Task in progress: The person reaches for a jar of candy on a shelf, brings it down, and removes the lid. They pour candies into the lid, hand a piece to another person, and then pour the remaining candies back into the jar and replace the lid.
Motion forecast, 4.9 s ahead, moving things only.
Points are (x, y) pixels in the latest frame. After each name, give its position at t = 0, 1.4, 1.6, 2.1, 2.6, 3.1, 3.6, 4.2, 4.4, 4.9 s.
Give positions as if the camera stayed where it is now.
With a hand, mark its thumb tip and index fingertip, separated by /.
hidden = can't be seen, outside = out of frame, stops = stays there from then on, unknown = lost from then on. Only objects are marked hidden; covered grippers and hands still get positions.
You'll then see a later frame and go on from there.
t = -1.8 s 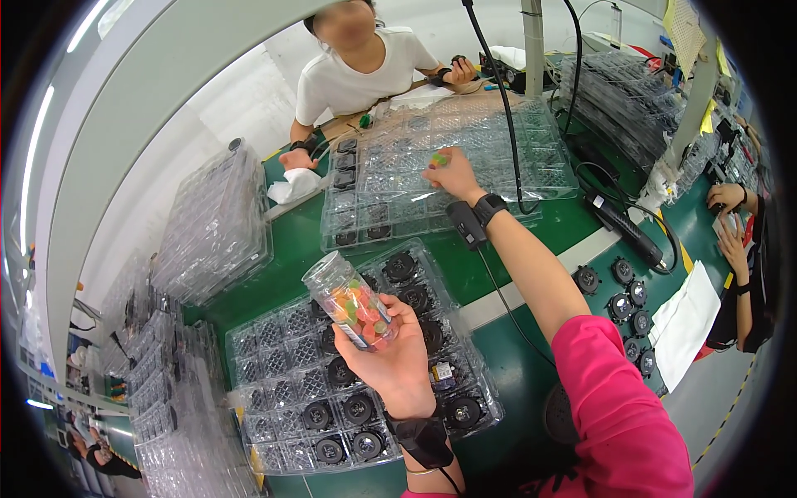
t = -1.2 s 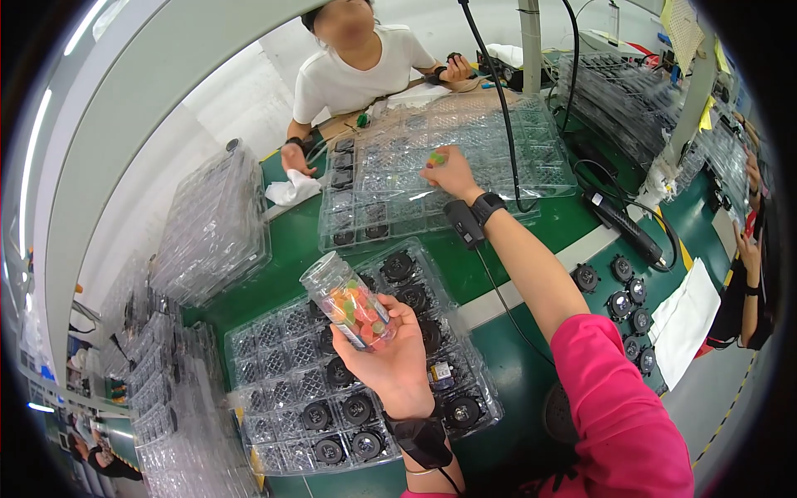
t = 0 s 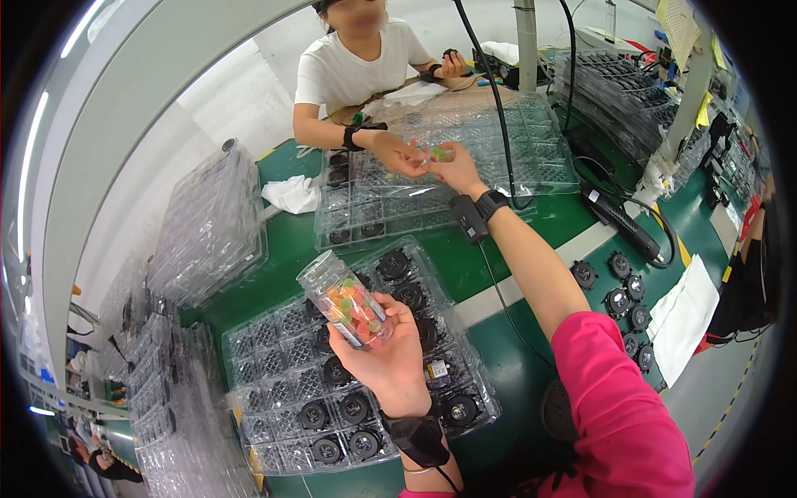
clear plastic candy jar: (345, 303) (354, 298) (354, 299) (351, 298) (356, 299) (352, 296) (350, 300) (350, 298) (350, 297) (365, 280)
clear round plastic jar lid: (441, 153) (387, 75) stops
right hand: (424, 162)/(439, 147) (427, 175)/(432, 161) (426, 181)/(428, 176) stops

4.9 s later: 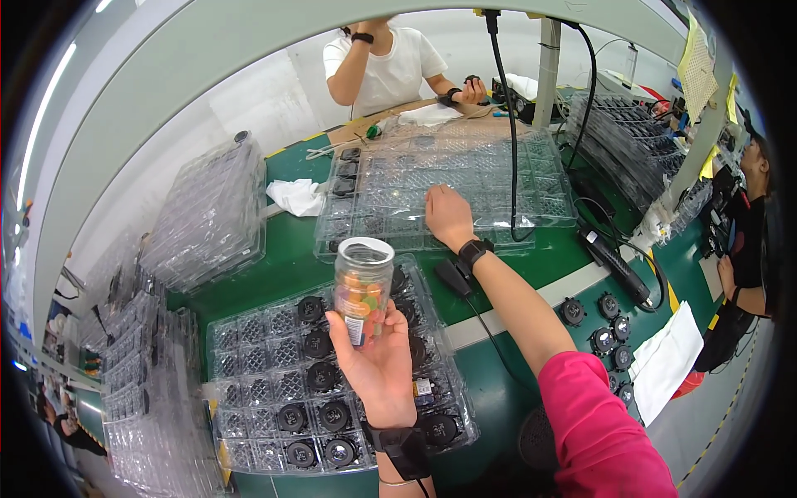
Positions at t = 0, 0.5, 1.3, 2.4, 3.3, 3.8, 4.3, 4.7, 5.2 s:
clear plastic candy jar: (362, 291) (382, 289) (369, 303) (409, 310) (413, 316) (391, 315) (385, 311) (390, 311) (395, 304)
clear round plastic jar lid: (411, 95) (411, 95) (435, 211) (470, 305) (464, 309) (462, 313) (462, 314) (474, 299) (454, 287)
left hand: (326, 317)/(346, 294) (334, 311)/(353, 291) (315, 322)/(333, 295) (393, 309)/(341, 283) (414, 312)/(356, 279) (364, 312)/(332, 287) (337, 313)/(333, 294) (337, 310)/(350, 299) (344, 304)/(364, 296)
right hand: (429, 201)/(432, 200) (434, 187)/(437, 178) (427, 236)/(436, 181) (456, 338)/(449, 280) (449, 341)/(439, 287) (449, 342)/(441, 284) (446, 346)/(442, 283) (462, 325)/(459, 262) (459, 311)/(441, 253)

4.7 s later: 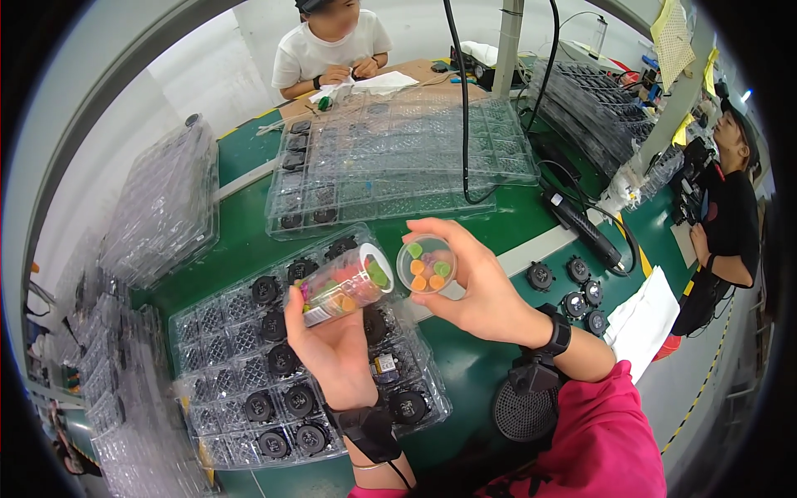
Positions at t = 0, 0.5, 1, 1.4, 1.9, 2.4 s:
clear round plastic jar lid: (427, 265) (407, 250) (404, 242) (406, 238) (406, 242) (398, 245)
left hand: (287, 288)/(301, 276) (293, 281)/(315, 272) (295, 280)/(315, 271) (298, 281)/(317, 271) (300, 279)/(320, 270) (301, 279)/(315, 274)
right hand: (420, 295)/(412, 227) (416, 280)/(391, 218) (417, 272)/(377, 211) (417, 268)/(379, 206) (419, 270)/(374, 210) (417, 265)/(364, 215)

